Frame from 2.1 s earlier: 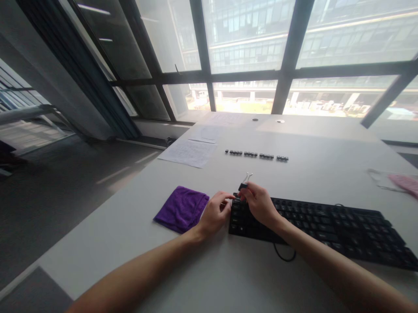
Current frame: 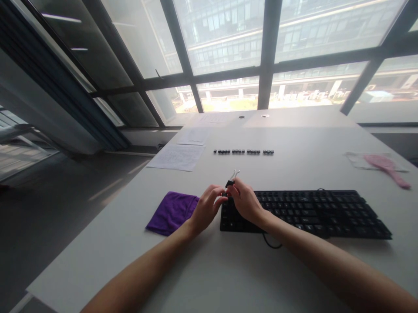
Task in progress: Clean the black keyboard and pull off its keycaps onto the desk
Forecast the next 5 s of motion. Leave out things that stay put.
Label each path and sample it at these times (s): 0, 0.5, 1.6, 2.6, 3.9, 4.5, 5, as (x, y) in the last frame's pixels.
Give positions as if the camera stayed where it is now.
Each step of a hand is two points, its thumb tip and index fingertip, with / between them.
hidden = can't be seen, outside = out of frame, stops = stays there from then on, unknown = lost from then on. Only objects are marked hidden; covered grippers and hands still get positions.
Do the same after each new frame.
black binder clip with wire handles: (230, 183) (236, 178) (234, 179) (232, 184) (230, 192) (234, 184) (238, 180)
black keycap: (223, 193) (213, 174) (211, 154) (215, 154) stops
left hand: (226, 199)/(226, 193) (216, 177)/(216, 174) (214, 154)/(212, 152) (226, 194)/(230, 194) (232, 198)/(233, 201) (231, 196)/(230, 191) (230, 196)/(234, 193)
right hand: (230, 186)/(231, 193) (235, 180)/(234, 187) (232, 182)/(233, 189) (233, 187)/(235, 194) (232, 195)/(234, 202) (235, 187)/(235, 193) (237, 183)/(237, 189)

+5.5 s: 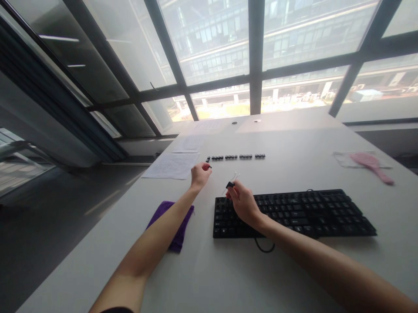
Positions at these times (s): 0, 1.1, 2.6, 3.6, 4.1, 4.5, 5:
black binder clip with wire handles: (230, 185) (228, 187) (231, 185) (225, 195) (221, 202) (225, 197) (228, 194)
left hand: (209, 170)/(210, 167) (211, 163)/(208, 162) (209, 161)/(207, 163) (226, 205)/(229, 205) (229, 204)/(228, 209) (229, 205)/(229, 206) (228, 203)/(230, 205)
right hand: (230, 187)/(229, 194) (228, 190)/(229, 197) (230, 188)/(230, 194) (228, 198)/(228, 203) (225, 204)/(224, 207) (230, 201)/(231, 205) (230, 198)/(233, 203)

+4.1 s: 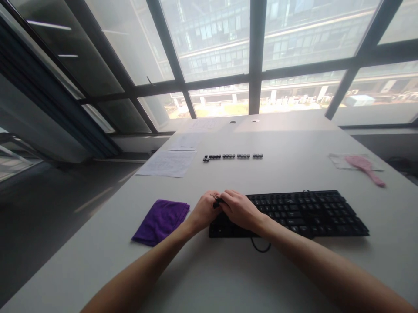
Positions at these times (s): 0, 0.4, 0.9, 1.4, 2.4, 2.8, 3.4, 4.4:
black binder clip with wire handles: (218, 201) (222, 196) (225, 194) (228, 187) (234, 181) (233, 182) stops
black keycap: hidden hidden hidden (225, 196) (211, 164) (210, 163) stops
left hand: (226, 203)/(225, 208) (225, 204)/(226, 205) (225, 202)/(226, 204) (224, 201)/(223, 193) (212, 166)/(209, 162) (210, 165)/(208, 161) (210, 166)/(209, 166) (210, 163)/(209, 164)
right hand: (222, 203)/(221, 206) (227, 200)/(227, 205) (227, 197)/(230, 202) (229, 191)/(230, 195) stops

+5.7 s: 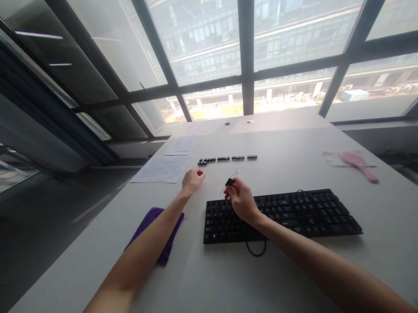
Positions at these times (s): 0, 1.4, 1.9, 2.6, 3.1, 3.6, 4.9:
black binder clip with wire handles: (230, 182) (225, 201) (230, 197) (234, 189) (236, 187) (234, 189) (233, 191)
black keycap: hidden hidden hidden (225, 202) (210, 168) (209, 167) (209, 164)
left hand: (204, 175)/(204, 176) (226, 207)/(225, 211) (226, 207)/(228, 210) (224, 206)/(229, 203) (210, 171)/(209, 169) (208, 168)/(207, 167) (210, 165)/(208, 168)
right hand: (227, 187)/(227, 190) (223, 205)/(224, 209) (225, 202)/(224, 207) (229, 193)/(230, 199) (230, 191)/(230, 198) (228, 192)/(230, 200) (227, 194)/(229, 201)

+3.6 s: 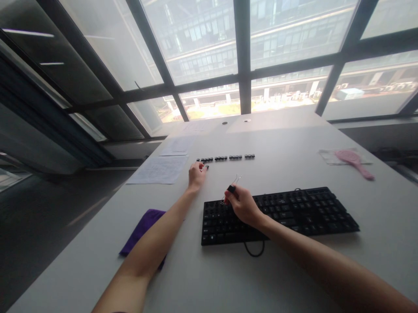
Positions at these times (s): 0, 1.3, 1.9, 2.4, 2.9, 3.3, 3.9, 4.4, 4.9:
black binder clip with wire handles: (232, 189) (230, 190) (230, 190) (233, 187) (234, 187) (232, 191) (230, 198) (234, 193) (236, 188)
left hand: (206, 168)/(205, 166) (208, 165)/(206, 168) (208, 165)/(206, 167) (213, 179)/(211, 185) (221, 200)/(219, 206) (222, 201)/(220, 208) (228, 212)/(228, 210) (229, 205)/(229, 204) (226, 206)/(228, 203)
right hand: (226, 192)/(228, 200) (225, 193)/(227, 201) (225, 193)/(227, 201) (227, 190)/(225, 193) (229, 192)/(230, 199) (228, 196)/(231, 202) (227, 200)/(232, 208) (228, 197)/(232, 204) (230, 192)/(232, 199)

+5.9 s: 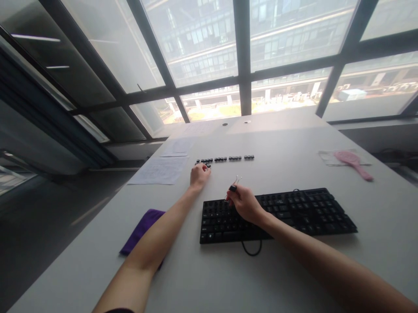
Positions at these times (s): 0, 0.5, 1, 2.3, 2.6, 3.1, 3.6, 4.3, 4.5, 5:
black binder clip with wire handles: (233, 189) (233, 188) (233, 189) (233, 189) (234, 188) (237, 185) (235, 191) (237, 195) (240, 191) (242, 187)
black keycap: hidden hidden hidden hidden hidden hidden hidden hidden (233, 200) (225, 192)
left hand: (209, 168)/(208, 168) (210, 166)/(209, 168) (210, 165)/(209, 167) (209, 169)/(209, 168) (210, 168)/(210, 169) (221, 186)/(222, 187) (225, 199)/(228, 201) (236, 206)/(234, 208) (235, 203)/(235, 202) (224, 192)/(226, 192)
right hand: (229, 192)/(229, 199) (228, 192)/(229, 200) (228, 192)/(230, 199) (228, 192)/(230, 200) (229, 192)/(230, 199) (231, 189)/(231, 195) (232, 197)/(235, 203) (233, 200)/(235, 207) (234, 195)/(236, 201) (237, 190)/(237, 195)

